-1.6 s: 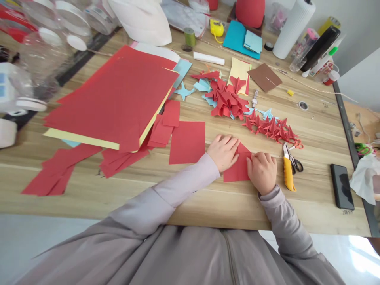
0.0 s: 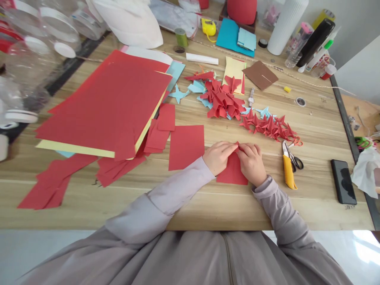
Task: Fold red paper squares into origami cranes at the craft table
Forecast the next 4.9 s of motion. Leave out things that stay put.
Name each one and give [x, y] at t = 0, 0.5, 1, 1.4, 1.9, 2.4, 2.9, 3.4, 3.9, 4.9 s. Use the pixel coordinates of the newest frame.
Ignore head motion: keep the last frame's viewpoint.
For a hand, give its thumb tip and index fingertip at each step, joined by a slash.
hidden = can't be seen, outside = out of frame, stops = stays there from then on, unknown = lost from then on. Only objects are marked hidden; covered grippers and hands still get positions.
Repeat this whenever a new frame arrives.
right hand: [240, 156]/[233, 151] [239, 155]/[237, 143] [239, 153]/[236, 141] [239, 153]/[235, 141] [239, 153]/[235, 141] [239, 153]/[235, 141] [239, 152]/[240, 137] [239, 153]/[235, 142] stops

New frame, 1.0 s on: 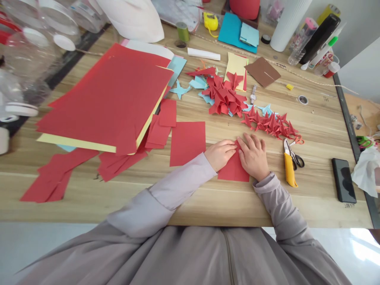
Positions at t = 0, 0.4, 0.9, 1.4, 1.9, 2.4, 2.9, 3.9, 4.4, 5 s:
left hand: [235, 152]/[238, 152] [233, 152]/[237, 151] [234, 151]/[238, 151] [233, 151]/[238, 150] [233, 150]/[238, 151] [233, 150]/[237, 150] [232, 150]/[237, 149] [233, 149]/[237, 151] [233, 148]/[237, 145] [224, 155]/[228, 153]

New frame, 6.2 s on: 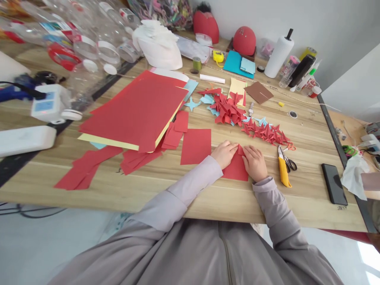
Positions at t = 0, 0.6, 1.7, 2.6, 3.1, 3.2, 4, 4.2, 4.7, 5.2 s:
left hand: [234, 150]/[239, 147] [234, 152]/[239, 148] [237, 152]/[241, 148] [230, 152]/[241, 138] [230, 151]/[235, 141] [230, 152]/[234, 143] [233, 150]/[233, 142] [233, 146]/[233, 137] [235, 149]/[240, 148] [236, 150]/[239, 149]
right hand: [244, 156]/[242, 148] [246, 157]/[239, 153] [243, 159]/[238, 152] [244, 154]/[240, 148] [239, 150]/[237, 144] [239, 150]/[237, 145] [241, 149]/[242, 141] stops

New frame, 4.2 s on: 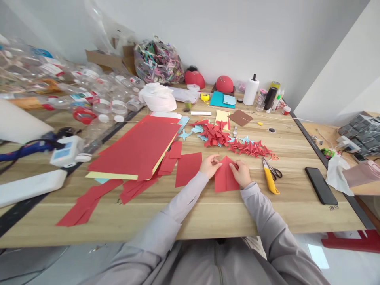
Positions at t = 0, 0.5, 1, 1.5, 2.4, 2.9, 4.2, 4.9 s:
left hand: [222, 164]/[221, 156] [225, 167]/[229, 166] [226, 168]/[228, 166] [225, 168]/[229, 166] [225, 167]/[228, 166] [225, 166]/[229, 162] stops
right hand: [231, 163]/[231, 166] [232, 165]/[234, 168] [232, 166]/[235, 166] [234, 165]/[235, 169] [231, 174]/[225, 168] stops

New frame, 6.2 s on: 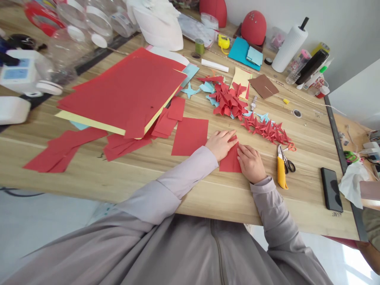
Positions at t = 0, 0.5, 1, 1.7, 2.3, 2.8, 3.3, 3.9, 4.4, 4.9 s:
right hand: [239, 157]/[234, 150] [239, 157]/[234, 150] [235, 157]/[235, 149] [234, 159]/[238, 146] [243, 174]/[246, 166] [239, 158]/[237, 146] [239, 144]/[233, 135] [240, 146]/[235, 137] [240, 158]/[236, 149] [238, 159]/[232, 154]

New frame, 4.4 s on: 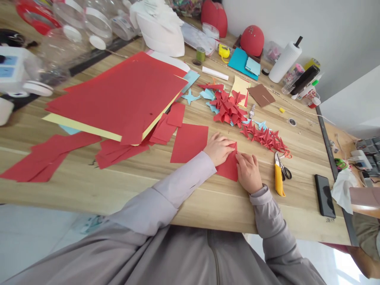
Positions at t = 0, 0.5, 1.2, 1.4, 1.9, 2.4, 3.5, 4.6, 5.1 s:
left hand: [231, 151]/[235, 152] [231, 150]/[239, 147] [234, 157]/[236, 152] [234, 159]/[236, 152] [235, 152]/[240, 145] [238, 153]/[238, 151] [219, 155]/[218, 151] [231, 154]/[237, 151] [230, 156]/[235, 157]
right hand: [239, 165]/[235, 156] [237, 166]/[231, 161] [236, 172]/[235, 159] [236, 172]/[235, 160] [237, 175]/[235, 163] [238, 183]/[234, 169] [231, 157]/[228, 157] [237, 155]/[229, 152] [235, 154]/[232, 147]

